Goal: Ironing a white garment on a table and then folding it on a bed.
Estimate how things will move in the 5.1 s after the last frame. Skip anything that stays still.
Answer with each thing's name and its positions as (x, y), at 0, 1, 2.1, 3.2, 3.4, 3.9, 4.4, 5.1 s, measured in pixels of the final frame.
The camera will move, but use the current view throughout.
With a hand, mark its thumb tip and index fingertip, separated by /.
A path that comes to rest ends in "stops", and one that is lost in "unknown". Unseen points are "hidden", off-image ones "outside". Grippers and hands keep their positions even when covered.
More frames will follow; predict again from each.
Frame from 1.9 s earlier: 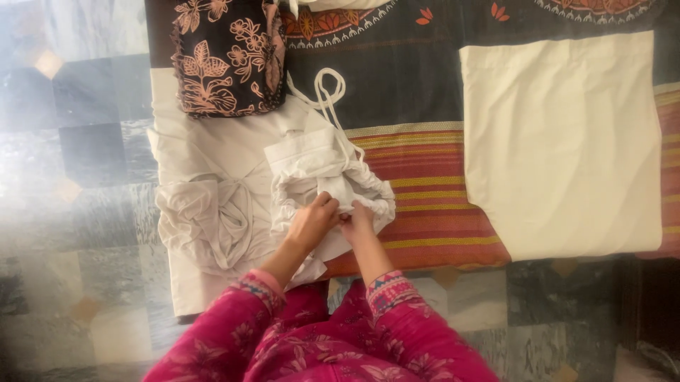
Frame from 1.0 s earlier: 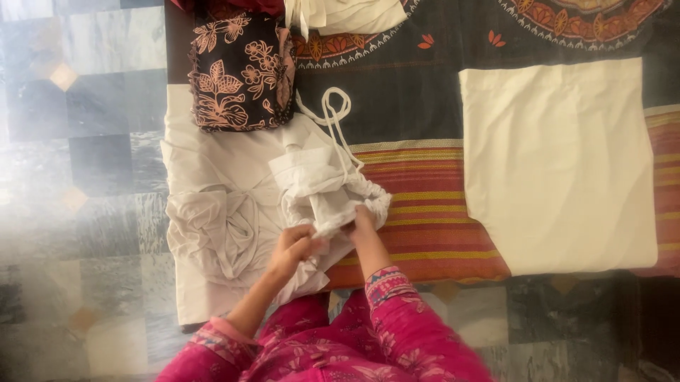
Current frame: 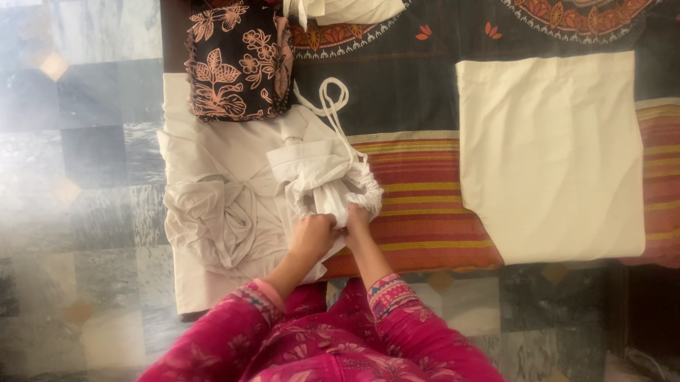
white drawstring cord: (331, 111) (330, 112) (342, 119) (360, 155) (353, 226) (307, 263) (322, 266) (329, 260)
left hand: (342, 231)/(333, 229) (335, 239)/(333, 239) (330, 238)/(329, 238) (341, 234)/(340, 234) (326, 271)/(335, 267) (260, 335)/(260, 332) (281, 313)/(290, 305) (291, 313)/(301, 305)
right hand: (349, 204)/(343, 201) (354, 202)/(350, 203) (355, 205)/(357, 200) (360, 203)/(355, 203) (362, 198)/(359, 195) (342, 201)/(336, 202) (356, 199)/(359, 194) (356, 196)/(362, 199)

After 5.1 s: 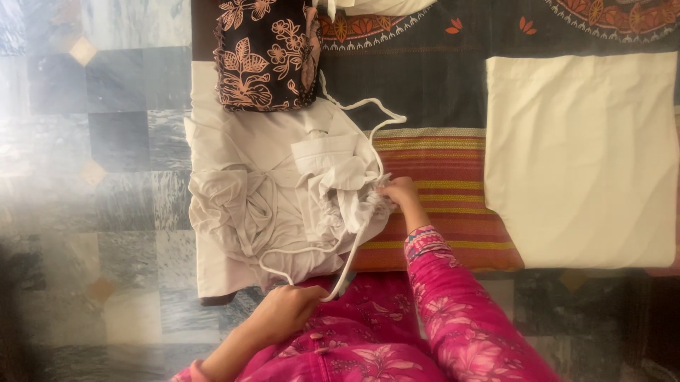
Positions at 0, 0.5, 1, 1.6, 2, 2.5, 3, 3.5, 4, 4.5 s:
white trousers: (293, 189) (296, 189) (298, 187) (303, 184) (302, 187) (307, 186) (308, 188) (303, 188) (306, 189) (300, 188)
white drawstring cord: (353, 253) (343, 251) (288, 247) (280, 256) (264, 241) (316, 187) (293, 214) (269, 214) (396, 244) (423, 221)
left hand: (314, 303)/(324, 295) (305, 325)/(299, 319) (215, 314)/(223, 309) (349, 235)/(343, 221) (277, 197)/(275, 201) (297, 186)/(303, 183) (260, 192)/(252, 196) (349, 213)/(341, 212) (354, 235)/(357, 228) (360, 206)/(362, 202)
right hand: (378, 190)/(383, 193) (386, 171)/(389, 173) (419, 143)/(431, 134) (374, 237)/(378, 223) (416, 228)/(423, 211) (408, 229)/(409, 240) (347, 231)/(346, 204) (380, 209)/(376, 200) (398, 204)/(385, 204) (447, 197)/(430, 219)

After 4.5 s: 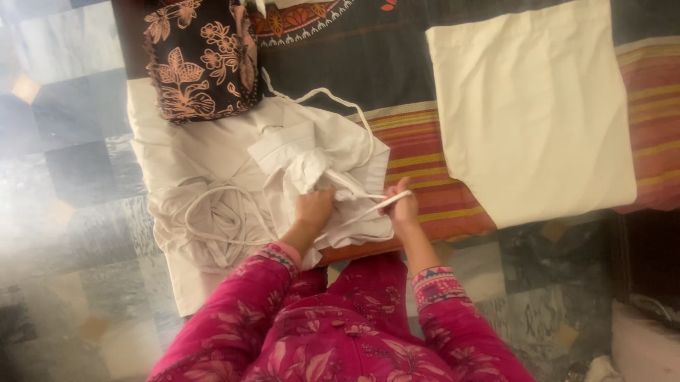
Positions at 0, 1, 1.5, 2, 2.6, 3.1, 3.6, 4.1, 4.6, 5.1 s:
white trousers: (263, 191) (258, 187) (264, 181) (256, 177) (265, 177) (255, 177) (255, 178) (257, 177) (259, 178) (239, 194)
white drawstring cord: (382, 204) (548, 197) (537, 171) (528, 165) (513, 167) (512, 174) (511, 171) (582, 134) (550, 162) (550, 162)
left hand: (327, 199)/(329, 195) (302, 187)/(302, 181) (315, 197)/(315, 179) (295, 156)/(294, 157) (245, 110)/(232, 92) (308, 172)/(302, 172) (349, 199)/(348, 182) (236, 195)/(236, 198) (284, 189)/(281, 190) (247, 244)/(245, 250)
right hand: (407, 175)/(395, 200) (674, 153)/(675, 141) (359, 193)/(368, 170) (354, 194)/(351, 187) (418, 216)/(417, 218) (418, 212)/(421, 213) (413, 195)/(416, 195) (633, 144)/(644, 141) (419, 175)/(421, 137) (272, 146)/(269, 130)

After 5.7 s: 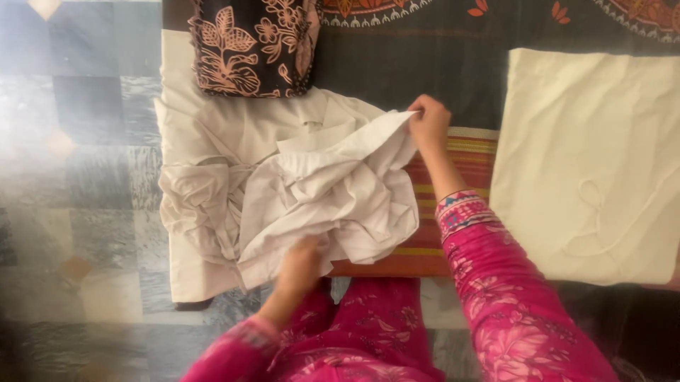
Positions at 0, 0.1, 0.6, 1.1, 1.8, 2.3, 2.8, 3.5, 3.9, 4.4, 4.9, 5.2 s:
white trousers: (285, 189) (288, 187) (293, 187) (299, 186) (306, 181) (327, 176) (323, 177) (318, 193) (323, 201) (329, 201) (323, 203) (322, 201)
left hand: (318, 249)/(320, 242) (352, 237)/(362, 230) (337, 212)/(350, 183) (364, 202)/(361, 197) (342, 205)/(341, 163) (409, 266)/(404, 249) (423, 243)/(416, 239) (456, 296)/(458, 293) (346, 225)/(333, 235) (385, 262)/(391, 258) (431, 275)/(420, 273) (400, 269)/(396, 270)
right hand: (414, 111)/(409, 110) (403, 125)/(401, 118) (404, 145)/(410, 145) (404, 149)/(410, 148) (464, 107)/(461, 110) (485, 63)/(484, 56) (470, 50)/(467, 46) (469, 50)/(464, 46) (465, 55)/(463, 48) (470, 52)/(465, 46) (477, 46)/(466, 41) (455, 65)/(461, 53)

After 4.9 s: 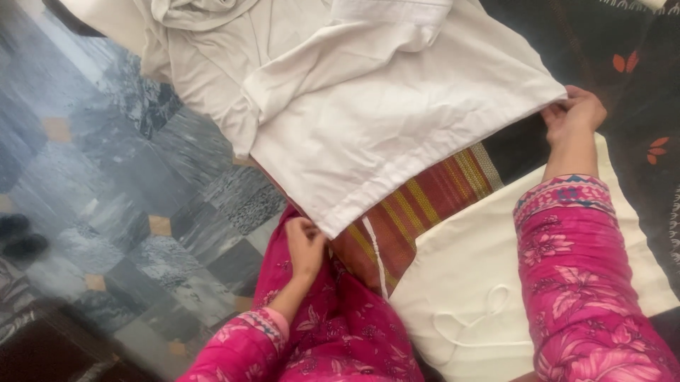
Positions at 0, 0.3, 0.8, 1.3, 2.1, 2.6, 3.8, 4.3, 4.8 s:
white trousers: (303, 80) (303, 76) (289, 82) (290, 65) (324, 70) (326, 58) (323, 43) (319, 55) (300, 50)
left hand: (323, 233)/(317, 224) (305, 206)/(302, 204) (308, 239)/(303, 232) (323, 206)/(304, 186) outside outside (357, 255)/(369, 219) (324, 263)/(333, 237) (312, 276)/(318, 257)
right hand: (570, 101)/(567, 86) (539, 93)/(555, 90) (529, 128)/(543, 118) (520, 123)/(543, 116) (509, 118)/(513, 121) (507, 117)/(521, 117) (441, 155)/(501, 126) (393, 203)/(403, 176) (381, 248)/(391, 242)

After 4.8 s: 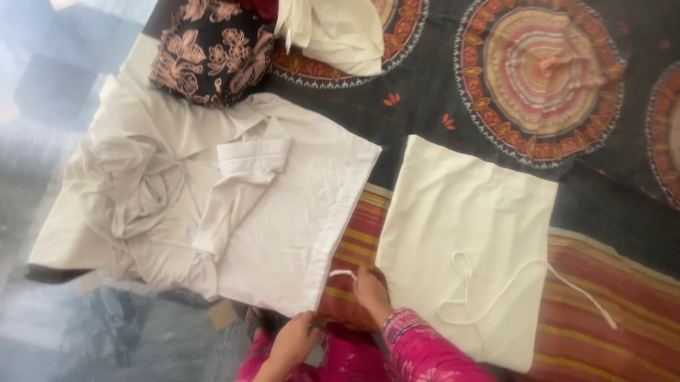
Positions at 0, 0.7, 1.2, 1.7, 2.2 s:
white trousers: (218, 191) (193, 205) (325, 149) stops
left hand: (315, 330)/(312, 315) (74, 373)/(72, 353) outside outside outside
right hand: (356, 282)/(360, 273) (181, 263)/(197, 232) outside outside outside

